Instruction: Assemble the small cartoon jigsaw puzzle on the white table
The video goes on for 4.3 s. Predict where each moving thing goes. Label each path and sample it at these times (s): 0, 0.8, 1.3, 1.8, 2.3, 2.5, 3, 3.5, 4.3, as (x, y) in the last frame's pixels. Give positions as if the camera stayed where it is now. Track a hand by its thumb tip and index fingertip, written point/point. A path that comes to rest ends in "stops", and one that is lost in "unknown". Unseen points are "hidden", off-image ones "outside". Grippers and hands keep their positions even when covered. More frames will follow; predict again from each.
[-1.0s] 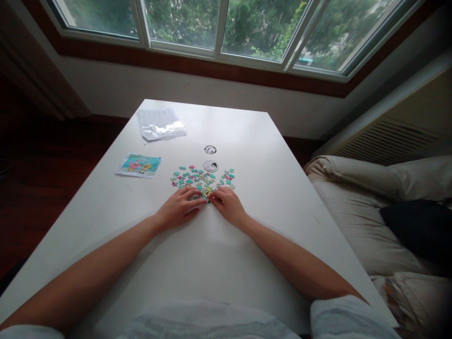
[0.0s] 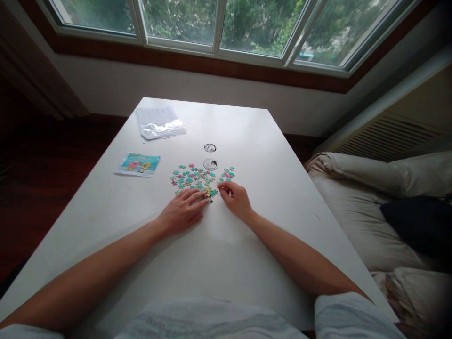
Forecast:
partly assembled cartoon puzzle section: (209, 193) (213, 200) (216, 200) (216, 205) (216, 205) (216, 206) (211, 200) (212, 200) (211, 203)
small jigsaw piece: hidden hidden hidden hidden (199, 182) (199, 182) (201, 181) (204, 190) (201, 199)
left hand: (201, 213)/(210, 202) (202, 219)/(213, 208) (205, 223)/(217, 209) (207, 232)/(218, 223) (207, 232)/(217, 223) (207, 232)/(217, 223) (206, 225)/(212, 218) (206, 226)/(211, 221) (206, 224)/(208, 222)
right hand: (222, 190)/(218, 190) (225, 187)/(220, 187) (209, 179)/(205, 179) (202, 182)/(200, 179) (199, 184)/(199, 180) (200, 183)/(199, 180) (202, 181)/(202, 180) (206, 190)/(203, 190) (207, 198)/(202, 201)

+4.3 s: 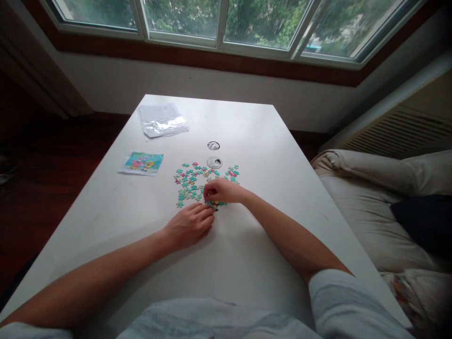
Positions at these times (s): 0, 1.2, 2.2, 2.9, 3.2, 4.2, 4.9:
partly assembled cartoon puzzle section: (215, 203) (218, 198) (218, 198) (218, 198) (218, 198) (218, 198) (222, 192)
left hand: (211, 224)/(213, 222) (207, 219)/(213, 208) (208, 219)/(213, 206) (209, 217)/(215, 202) (204, 207)/(206, 188) (202, 191)/(207, 185) (214, 217)/(222, 213)
right hand: (211, 197)/(207, 200) (218, 173)/(216, 174) (234, 171)/(232, 171) (213, 175)/(210, 174) (214, 176)/(212, 174) (217, 174)/(215, 172) (215, 177)/(210, 174)

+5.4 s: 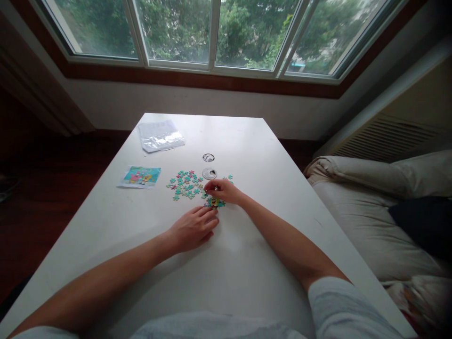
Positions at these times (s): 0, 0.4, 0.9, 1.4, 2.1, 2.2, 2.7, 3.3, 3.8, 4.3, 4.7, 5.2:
left hand: (211, 232)/(218, 224) (212, 231)/(218, 224) (211, 231)/(220, 222) (210, 231)/(219, 222) (211, 231)/(219, 222) (211, 231)/(219, 222) (211, 229)/(218, 222) (211, 229)/(218, 223) (208, 217)/(213, 205) (207, 216)/(213, 205) (205, 213)/(211, 204) (206, 215)/(214, 206)
right hand: (208, 192)/(205, 192) (208, 196)/(209, 194) (206, 191)/(207, 187) (205, 193)/(206, 189) (208, 199)/(206, 198) (208, 198)/(207, 197) (207, 199)/(207, 199) (216, 182)/(215, 182) (235, 167)/(234, 168) (234, 172)/(232, 173) (229, 178)/(226, 177) (226, 179)/(224, 177)

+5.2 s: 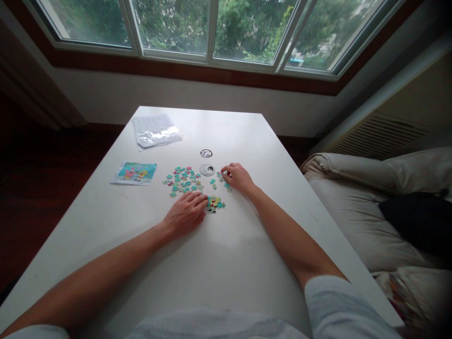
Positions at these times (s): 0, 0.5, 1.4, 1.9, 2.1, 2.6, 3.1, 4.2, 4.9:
small pink and teal jigsaw piece: (224, 175) (222, 176) (207, 193) stops
right hand: (224, 175)/(221, 173) (223, 178)/(222, 174) (210, 192)/(206, 192) (210, 194)/(207, 194) (210, 193)/(207, 194) (210, 193)/(207, 193) (213, 196)/(209, 194) (211, 194)/(207, 193) (213, 193)/(208, 193)

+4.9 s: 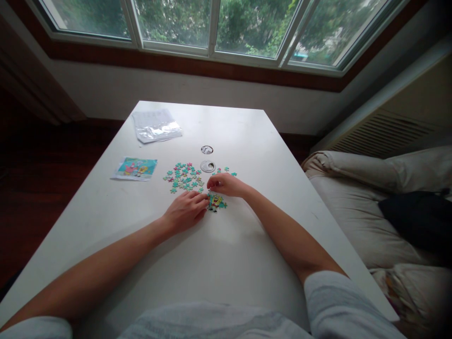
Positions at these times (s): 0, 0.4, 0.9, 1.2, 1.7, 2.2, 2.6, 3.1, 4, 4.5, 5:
right hand: (214, 189)/(209, 189) (210, 189)/(206, 189) (209, 190)/(206, 190) (210, 189)/(207, 189) (210, 190)/(207, 190) (212, 190)/(206, 189) (210, 191)/(206, 190) (212, 182)/(206, 183) (214, 179)/(212, 179) (208, 179)/(209, 180) (205, 180)/(205, 181)

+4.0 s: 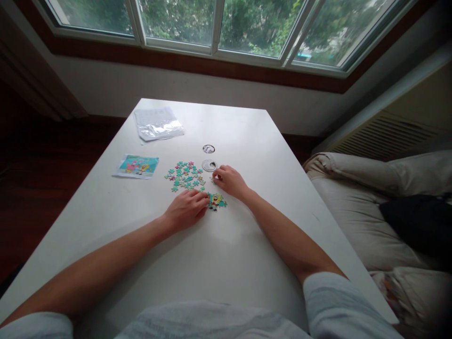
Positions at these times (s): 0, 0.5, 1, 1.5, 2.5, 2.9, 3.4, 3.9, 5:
small jigsaw piece: hidden hidden (207, 179) (208, 180) (211, 174) (211, 174) (211, 173) (203, 183) (206, 188)
right hand: (216, 179)/(214, 178) (210, 178)/(211, 179) (207, 179)/(206, 180) (208, 180)/(207, 179) (211, 176)/(210, 170) (212, 176)/(212, 171) (212, 176)/(209, 172) (208, 185)/(200, 183) (207, 188)/(208, 188)

